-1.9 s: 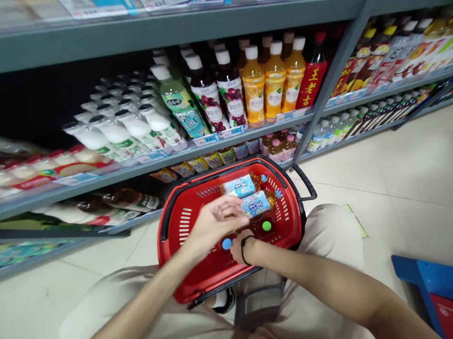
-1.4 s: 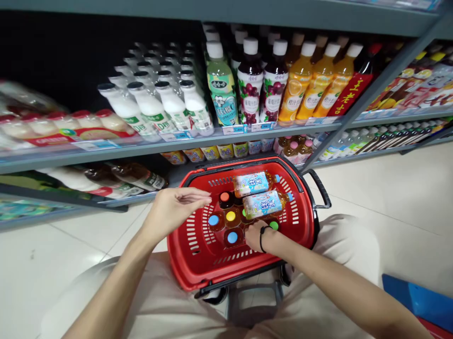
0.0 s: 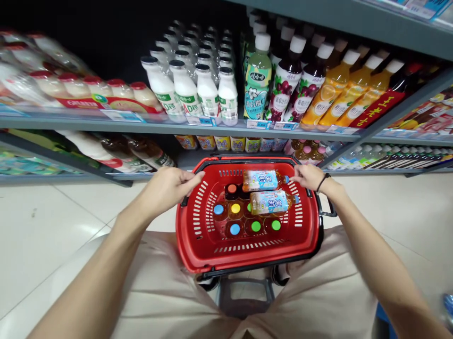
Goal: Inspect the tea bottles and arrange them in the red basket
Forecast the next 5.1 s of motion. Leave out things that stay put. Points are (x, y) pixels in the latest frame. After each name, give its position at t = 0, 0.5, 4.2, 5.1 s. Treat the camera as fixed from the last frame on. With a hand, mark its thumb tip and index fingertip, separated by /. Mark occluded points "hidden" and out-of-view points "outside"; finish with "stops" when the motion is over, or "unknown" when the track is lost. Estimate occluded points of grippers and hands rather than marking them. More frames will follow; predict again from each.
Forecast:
pink-label peach oolong tea bottle: hidden hidden (305, 155) (327, 189)
left hand: (204, 178)/(184, 193) (205, 190)/(194, 194) (238, 221)/(232, 240) (250, 195)/(255, 199)
right hand: (292, 180)/(297, 179) (292, 174)/(300, 180) (306, 152)/(312, 155) (360, 163)/(386, 187)

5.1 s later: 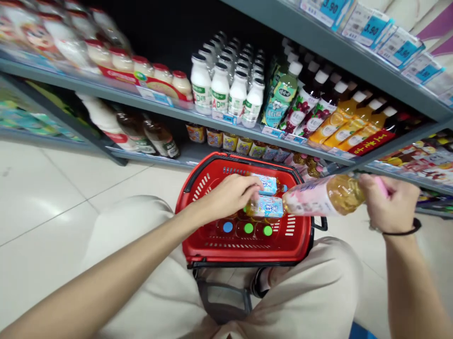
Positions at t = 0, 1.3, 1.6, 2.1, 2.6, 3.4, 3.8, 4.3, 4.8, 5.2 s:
pink-label peach oolong tea bottle: (327, 196) (260, 201) (260, 200) (262, 201) (267, 201) (250, 195) (249, 199) (260, 194) (265, 194) (257, 197)
left hand: (261, 190)/(263, 195) (262, 187)/(261, 172) (266, 197)/(268, 165) (257, 172)/(261, 169) (256, 172)/(260, 180) (224, 165)/(242, 171) (233, 169)/(248, 173) (236, 161)/(250, 165) (262, 184)/(251, 171) (255, 174)/(244, 179)
right hand: (358, 177)/(376, 200) (257, 221)/(258, 208) (254, 226)/(262, 208) (274, 204)/(264, 199) (281, 199)/(253, 218) (258, 232)/(279, 200) (257, 239)/(265, 209) (291, 203)/(276, 194) unknown

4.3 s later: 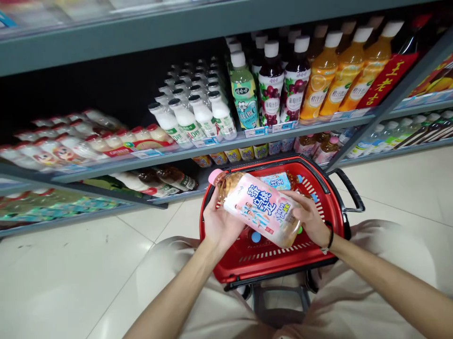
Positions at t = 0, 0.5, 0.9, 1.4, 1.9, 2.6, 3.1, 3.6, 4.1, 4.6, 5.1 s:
pink-label peach oolong tea bottle: (258, 207) (259, 206) (256, 208) (253, 206) (257, 219) (251, 207) (251, 207) (249, 206) (252, 204) stops
left hand: (222, 183)/(241, 177) (247, 201)/(243, 184) (243, 189)/(243, 193) (236, 181)/(248, 185) (256, 202)/(256, 209) (252, 198)/(244, 200) (250, 200)/(246, 202) (254, 230)/(251, 210) (250, 226)/(247, 196) (250, 225)/(245, 193) (250, 229)/(246, 191)

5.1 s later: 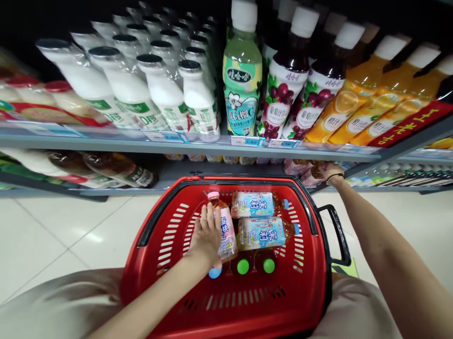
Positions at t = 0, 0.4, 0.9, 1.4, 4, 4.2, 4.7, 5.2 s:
pink-label peach oolong tea bottle: (222, 229) (225, 227) (216, 219) stops
pink-label peach oolong tea bottle: (318, 175) (317, 177) (409, 221) (233, 300) (214, 300) (217, 319) (219, 316) (221, 308)
left hand: (211, 266)/(219, 210) (213, 264)/(220, 208) (254, 241)/(245, 200) (249, 325)/(246, 248) unknown

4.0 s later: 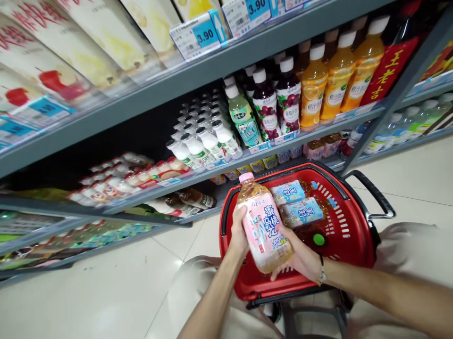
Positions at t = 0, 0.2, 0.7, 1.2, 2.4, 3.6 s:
pink-label peach oolong tea bottle: (263, 226) (266, 232) (268, 232) (270, 234) (264, 219) (270, 225)
right hand: (276, 227)/(260, 240) (269, 254)/(265, 233) (269, 261)/(267, 227) (269, 260)/(267, 230) (282, 243)/(279, 207) (284, 221)/(273, 223)

